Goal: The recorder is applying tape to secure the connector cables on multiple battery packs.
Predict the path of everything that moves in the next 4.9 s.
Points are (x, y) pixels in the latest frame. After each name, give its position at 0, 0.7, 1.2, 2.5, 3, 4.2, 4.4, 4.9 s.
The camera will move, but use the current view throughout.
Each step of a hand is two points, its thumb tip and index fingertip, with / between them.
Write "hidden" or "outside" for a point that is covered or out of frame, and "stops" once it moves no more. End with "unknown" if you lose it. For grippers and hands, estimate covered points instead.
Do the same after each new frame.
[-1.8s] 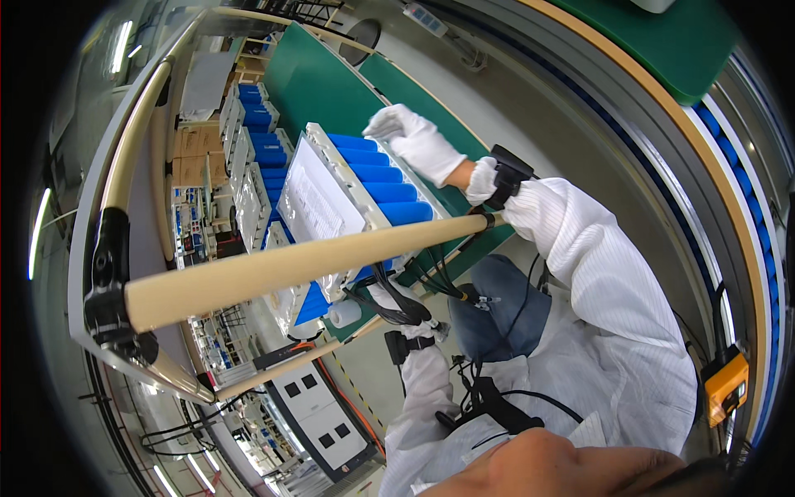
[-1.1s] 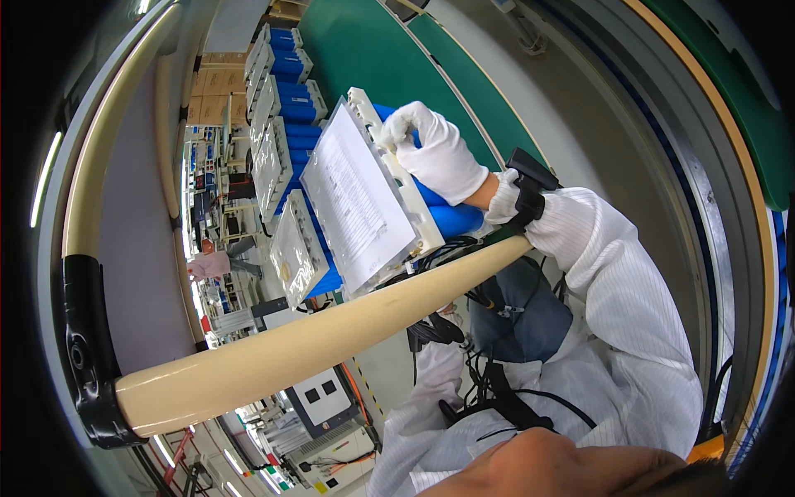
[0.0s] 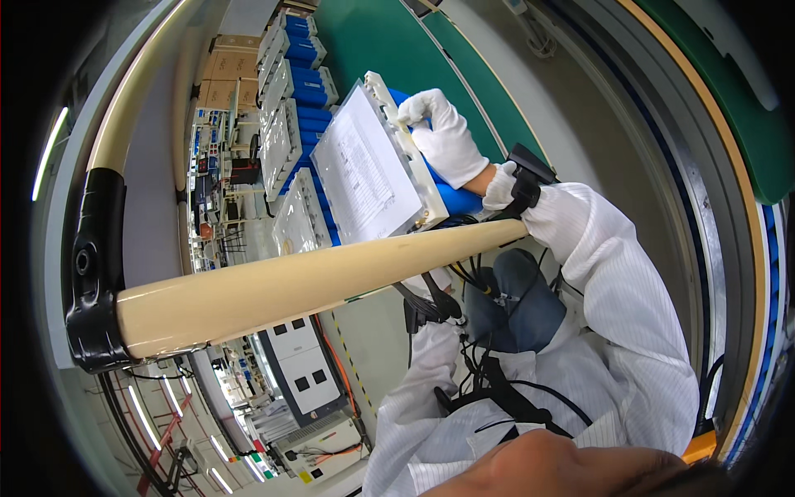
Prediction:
left hand: (405, 258)/(397, 251) (408, 256)/(401, 250) (411, 257)/(404, 250) (431, 227)/(418, 217) (428, 268)/(420, 253) (424, 275)/(427, 263) (424, 279)/(427, 266) (436, 279)/(438, 267)
right hand: (417, 122)/(414, 116) (395, 112)/(404, 105) (407, 114)/(415, 107) (508, 401)/(585, 356) (208, 409)/(197, 401) (190, 311)/(187, 300) (190, 300)/(189, 288) (190, 289)/(188, 275)

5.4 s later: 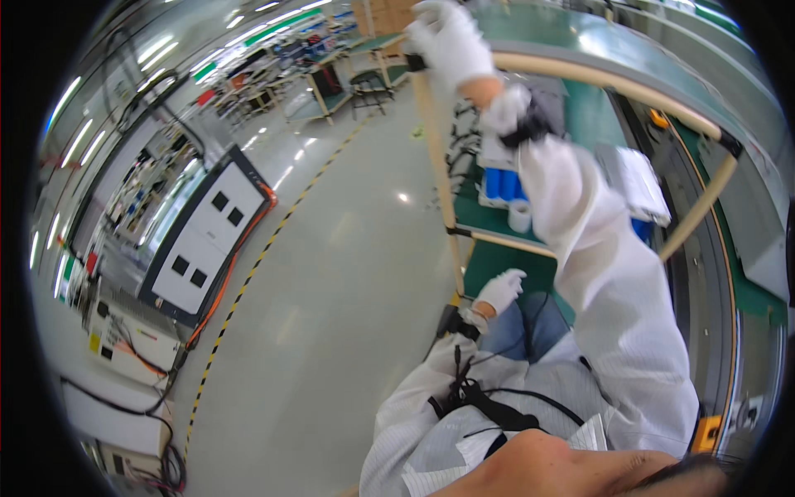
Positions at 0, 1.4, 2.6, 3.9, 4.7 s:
left hand: (518, 281)/(524, 276) (482, 229)/(484, 214) (482, 228)/(486, 216) (513, 189)/(509, 173) (518, 193)/(520, 183)
right hand: (422, 33)/(426, 23) (517, 197)/(523, 187) (521, 199)/(525, 190) (544, 164)/(544, 159) (545, 162)/(546, 159)

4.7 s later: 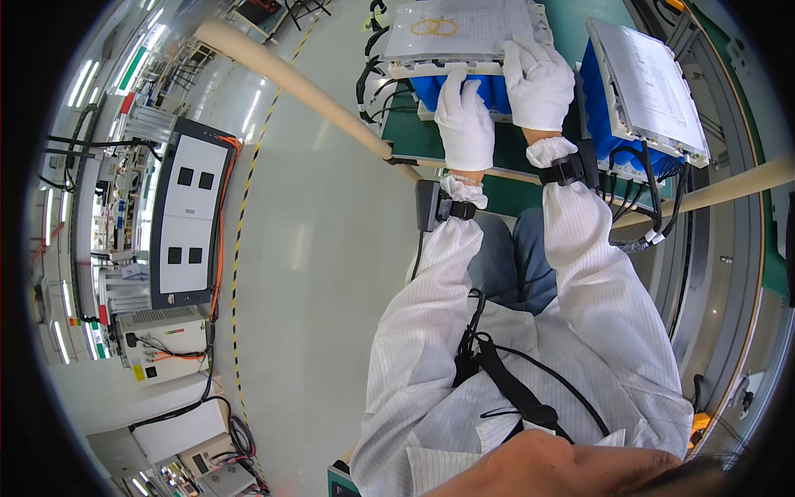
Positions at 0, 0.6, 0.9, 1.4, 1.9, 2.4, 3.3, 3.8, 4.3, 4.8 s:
left hand: (478, 98)/(478, 83) (481, 100)/(480, 85) (481, 107)/(480, 90) (482, 97)/(482, 84) (478, 99)/(478, 85) (475, 100)/(476, 88) (464, 76)/(455, 74) (468, 75)/(459, 75) (465, 89)/(460, 77) (470, 92)/(466, 78)

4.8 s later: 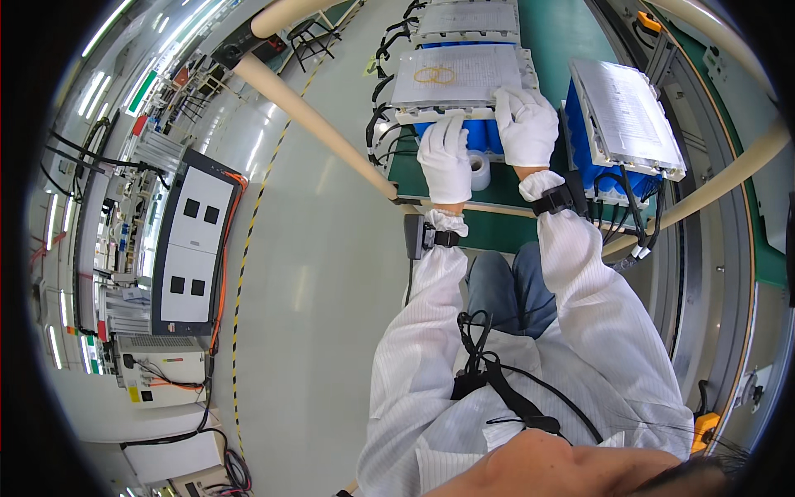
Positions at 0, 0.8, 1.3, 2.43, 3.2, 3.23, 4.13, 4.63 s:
left hand: (464, 135)/(461, 122) (463, 137)/(454, 118) (461, 129)/(452, 123) (464, 122)/(456, 119) (465, 130)/(458, 127) (467, 133)/(461, 130) (483, 149)/(475, 152) (170, 65)/(190, 44)

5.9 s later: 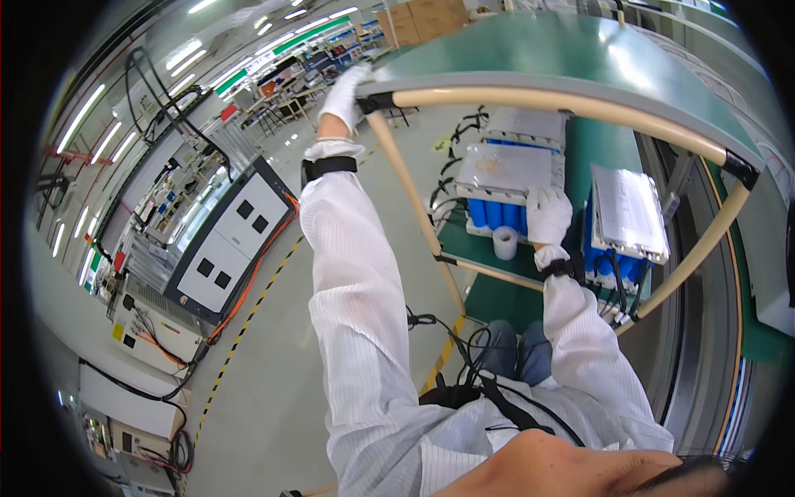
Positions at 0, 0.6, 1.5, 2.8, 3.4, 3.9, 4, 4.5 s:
roll of clear tape: (504, 242) (504, 242) (506, 241) (428, 346) (361, 338) (364, 274) (359, 263) (369, 204)
left hand: (359, 62)/(362, 62) (424, 218)/(433, 212) (494, 249)/(486, 231) (427, 353)/(430, 351) (353, 341)/(358, 341) (353, 272)/(360, 278) (348, 259)/(355, 266) (361, 203)/(367, 210)
right hand: (537, 191)/(539, 193) (491, 285)/(494, 271) (548, 363)/(559, 347) (450, 315)/(452, 320) (470, 343)/(472, 348) (460, 354)/(463, 361) (453, 352)/(456, 359) (417, 330)/(419, 340)

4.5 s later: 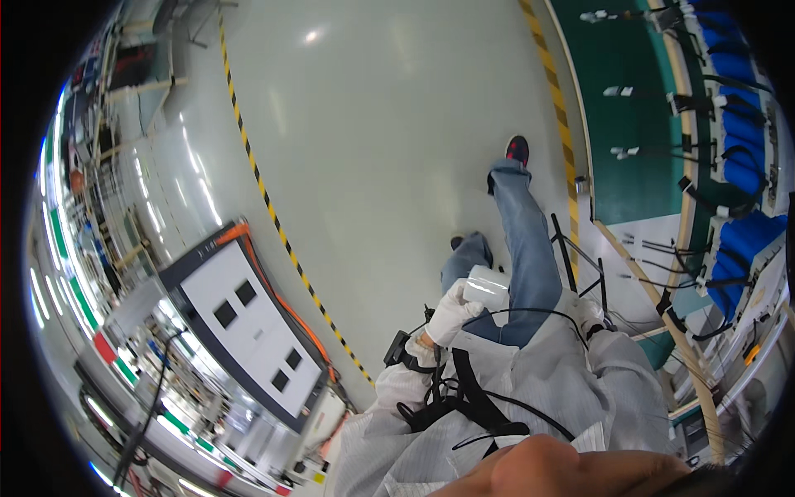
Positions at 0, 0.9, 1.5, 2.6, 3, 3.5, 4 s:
roll of clear tape: (487, 288) (466, 101) (593, 169) (616, 270) (642, 224) (641, 223) (615, 211)
left hand: (480, 303)/(479, 285) (460, 122)/(459, 117) (572, 145)/(567, 148) (611, 268)/(641, 253) (637, 232)/(676, 204) (628, 209)/(674, 194) (618, 191)/(650, 169)
right hand: (580, 306)/(580, 306) (563, 230)/(565, 225) (565, 188)/(605, 176) (627, 299)/(652, 260) (639, 299)/(668, 284) (634, 246)/(646, 253) (634, 212)/(637, 183)

